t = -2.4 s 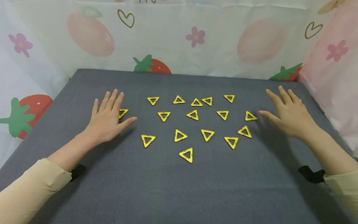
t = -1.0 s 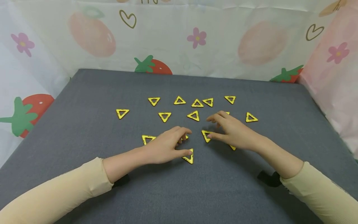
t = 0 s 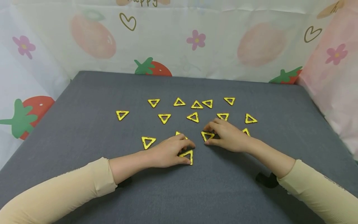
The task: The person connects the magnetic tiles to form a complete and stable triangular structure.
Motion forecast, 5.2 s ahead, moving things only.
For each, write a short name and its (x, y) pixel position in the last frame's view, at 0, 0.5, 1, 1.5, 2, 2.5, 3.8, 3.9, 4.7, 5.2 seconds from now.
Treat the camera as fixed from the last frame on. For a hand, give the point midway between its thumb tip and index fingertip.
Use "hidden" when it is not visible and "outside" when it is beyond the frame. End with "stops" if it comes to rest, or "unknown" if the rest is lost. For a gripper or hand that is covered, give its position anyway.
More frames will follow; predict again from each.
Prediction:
yellow and red triangular magnetic tile: (188, 157) (188, 157) (191, 159) (199, 172) stops
yellow and red triangular magnetic tile: (208, 136) (208, 136) (208, 136) (208, 136) (208, 136) (208, 136) (207, 133) (207, 139) (209, 165) (206, 168)
left hand: (190, 152) (188, 154) (191, 155) (198, 168) (198, 168) (195, 170) stops
right hand: (200, 136) (201, 137) (201, 137) (201, 137) (201, 137) (201, 137) (202, 133) (201, 136) (205, 161) (203, 164)

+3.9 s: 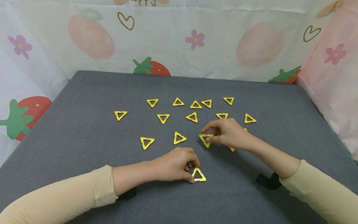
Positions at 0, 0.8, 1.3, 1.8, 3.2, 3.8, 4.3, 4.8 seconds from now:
yellow and red triangular magnetic tile: (206, 139) (208, 165) (206, 168) (206, 170) (202, 170) stops
left hand: (194, 171) (194, 172) (192, 171) (192, 171) (191, 167) (161, 121) (125, 104) (120, 111)
right hand: (200, 136) (205, 162) (202, 165) (200, 168) (198, 170) stops

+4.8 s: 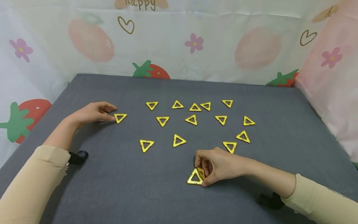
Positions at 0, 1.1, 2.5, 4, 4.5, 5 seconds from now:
yellow and red triangular magnetic tile: (120, 118) (120, 117) (138, 113) (185, 160) (189, 169) (191, 170)
left hand: (120, 113) (122, 117) (140, 111) (183, 158) (187, 166) (189, 169)

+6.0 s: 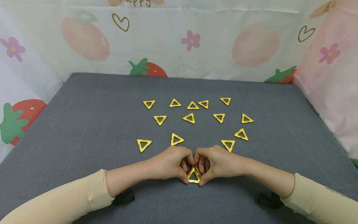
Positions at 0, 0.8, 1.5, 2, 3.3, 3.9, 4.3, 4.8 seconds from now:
left hand: (188, 170) (188, 172) (187, 171) (185, 167) (147, 141) stops

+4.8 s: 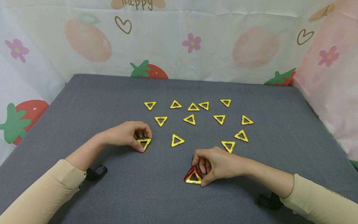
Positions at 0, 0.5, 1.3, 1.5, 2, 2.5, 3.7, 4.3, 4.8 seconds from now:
yellow and red triangular magnetic tile: (144, 144) (146, 144) (162, 151) (167, 156) (182, 168) (192, 178) stops
left hand: (148, 142) (151, 139) (162, 152) (168, 156) (180, 163) (187, 175) stops

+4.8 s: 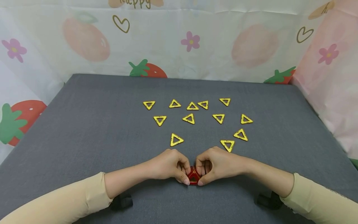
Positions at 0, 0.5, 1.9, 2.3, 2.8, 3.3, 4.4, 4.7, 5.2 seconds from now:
yellow and red triangular magnetic tile: (194, 180) (194, 180) (190, 169) (178, 153) (159, 135) (137, 122) (118, 120) stops
yellow and red triangular magnetic tile: (197, 174) (197, 174) (193, 164) (182, 148) (162, 131) (140, 117) (121, 116) stops
yellow and red triangular magnetic tile: (191, 172) (191, 172) (187, 163) (175, 147) (156, 130) (134, 116) (115, 115) stops
yellow and red triangular magnetic tile: (194, 177) (194, 177) (190, 167) (177, 151) (157, 134) (135, 120) (116, 118) stops
left hand: (186, 175) (186, 176) (183, 165) (172, 150) (154, 134) (134, 120) (117, 117) stops
right hand: (196, 176) (197, 175) (192, 166) (180, 150) (161, 130) (141, 118) (124, 116) stops

